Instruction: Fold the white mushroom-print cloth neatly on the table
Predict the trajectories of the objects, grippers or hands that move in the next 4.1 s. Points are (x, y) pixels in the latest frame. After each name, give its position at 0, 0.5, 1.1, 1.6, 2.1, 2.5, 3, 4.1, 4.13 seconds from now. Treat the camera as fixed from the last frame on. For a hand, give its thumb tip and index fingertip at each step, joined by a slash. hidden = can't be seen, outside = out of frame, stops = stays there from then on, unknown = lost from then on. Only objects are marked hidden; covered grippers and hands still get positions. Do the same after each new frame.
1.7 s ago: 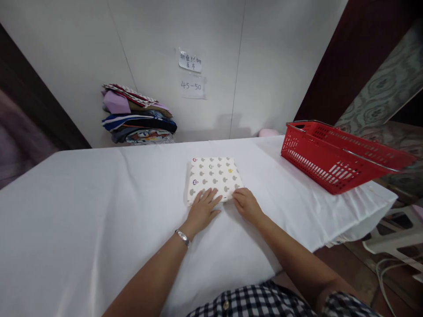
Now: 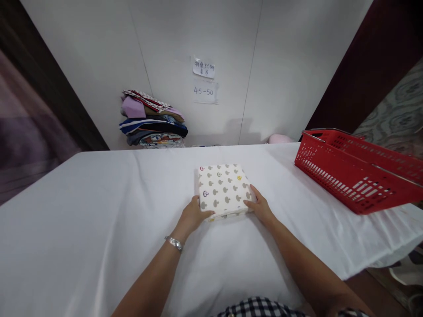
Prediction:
left hand: (212, 211)/(201, 197) (210, 210)/(203, 189) (214, 224)/(229, 207) (221, 227)/(230, 210) (229, 232)/(232, 210) (229, 232)/(232, 212) (234, 233)/(232, 212) (228, 233)/(232, 212) (228, 233)/(232, 212)
right hand: (245, 201)/(250, 187) (230, 222)/(224, 207) (232, 218)/(228, 201) (236, 199)/(237, 188) (223, 180)/(227, 170) (220, 180)/(223, 172) (195, 185)/(197, 175) (220, 174)/(223, 167) (221, 174)/(224, 168)

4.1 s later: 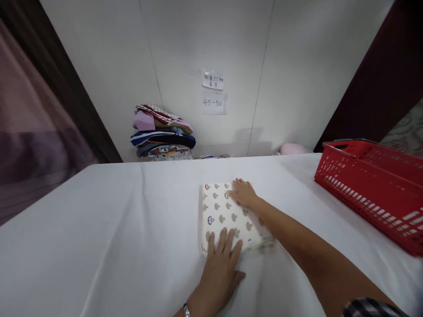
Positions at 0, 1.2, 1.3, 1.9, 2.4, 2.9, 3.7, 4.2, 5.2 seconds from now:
white mushroom-print cloth: (232, 213) (232, 213) (232, 213) (232, 213) (232, 213) (232, 213) (237, 231) (244, 225) (244, 225)
left hand: (238, 271)/(243, 243) (240, 271)/(244, 241) (243, 273)/(245, 243) (243, 274)/(245, 243) (239, 269)/(241, 240) (219, 256)/(218, 240) (220, 257)/(206, 229) (237, 263)/(235, 239) (246, 272)/(248, 251)
right hand: (230, 192)/(233, 183) (228, 227)/(229, 209) (218, 229)/(218, 209) (213, 234)/(209, 218) (251, 233)/(248, 217) (252, 229)/(249, 215) (264, 223)/(259, 208) (247, 265)/(241, 241) (287, 230)/(282, 219)

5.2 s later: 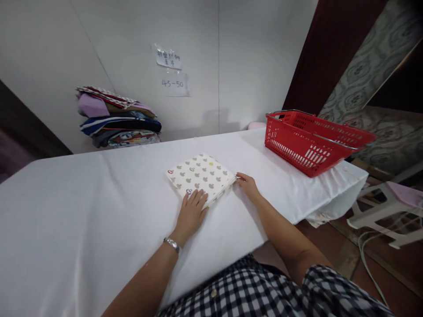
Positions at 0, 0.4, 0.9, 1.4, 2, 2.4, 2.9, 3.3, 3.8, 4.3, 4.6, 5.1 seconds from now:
right hand: (238, 179)/(236, 174) (237, 179)/(233, 176) (236, 178)/(232, 177) (238, 180)/(235, 176) (236, 180)/(233, 176) (236, 181)/(232, 176) (237, 179)/(234, 177) (237, 180)/(234, 173) (237, 180)/(233, 177) (237, 180)/(233, 178) (236, 182)/(232, 178) (221, 182)/(219, 176)

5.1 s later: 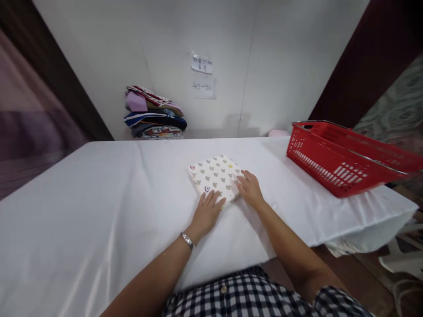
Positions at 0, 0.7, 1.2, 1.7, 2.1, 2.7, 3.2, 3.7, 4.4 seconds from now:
left hand: (219, 208)/(225, 199) (224, 219)/(229, 208) (195, 168)/(192, 164) (190, 176)/(188, 177) (183, 187)/(180, 181) (184, 194)/(188, 182) (186, 189)/(190, 181) (183, 191)/(189, 183) (180, 189)/(184, 182)
right hand: (239, 184)/(237, 178) (228, 194)/(224, 186) (225, 195)/(221, 188) (233, 186)/(226, 182) (225, 194)/(220, 190) (222, 202)/(216, 194) (223, 197)/(217, 193) (222, 198)/(215, 193) (221, 200)/(215, 193)

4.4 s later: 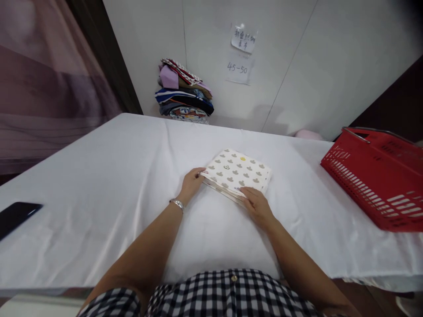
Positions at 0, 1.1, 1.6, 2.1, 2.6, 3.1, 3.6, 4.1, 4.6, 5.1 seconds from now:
white mushroom-print cloth: (236, 173) (236, 173) (236, 173) (235, 174) (232, 175) (232, 177) (231, 177) (227, 171) (229, 169) (231, 167)
left hand: (202, 177)/(206, 170) (202, 176)/(200, 178) (204, 176)/(202, 180) (202, 180)/(200, 183) (203, 178)/(199, 182) (202, 179)/(199, 183) (203, 178)/(199, 182) (199, 176)/(194, 180) (200, 176)/(195, 180) (200, 174)/(195, 173)
right hand: (243, 198)/(238, 189) (242, 201)/(237, 191) (242, 201)/(237, 191) (244, 200)/(238, 192) (253, 173)/(250, 169) (246, 161)/(249, 162) (234, 156)/(239, 157) (226, 151)/(231, 153) (251, 158)/(253, 158) (259, 194)/(253, 187)

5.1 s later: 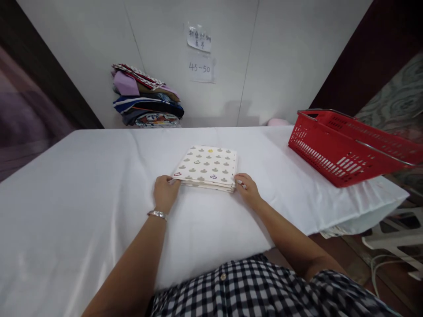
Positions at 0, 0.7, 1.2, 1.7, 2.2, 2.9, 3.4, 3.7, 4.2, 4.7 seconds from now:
left hand: (178, 179)/(172, 179) (198, 185)/(199, 177) (215, 180)/(215, 180) (214, 180)/(215, 178) (220, 190)/(222, 189) (179, 184)/(177, 182) (192, 185)/(195, 183) (200, 187)/(203, 184) (203, 185)/(207, 184) (210, 184)/(216, 180)
right hand: (238, 184)/(232, 179) (235, 186)/(228, 185) (234, 185)/(229, 184) (235, 182)/(229, 180) (233, 190)/(228, 186) (233, 189)/(228, 185) (217, 184)/(213, 182) (217, 181)/(213, 179) (220, 183)/(214, 179) (224, 175)/(218, 173)

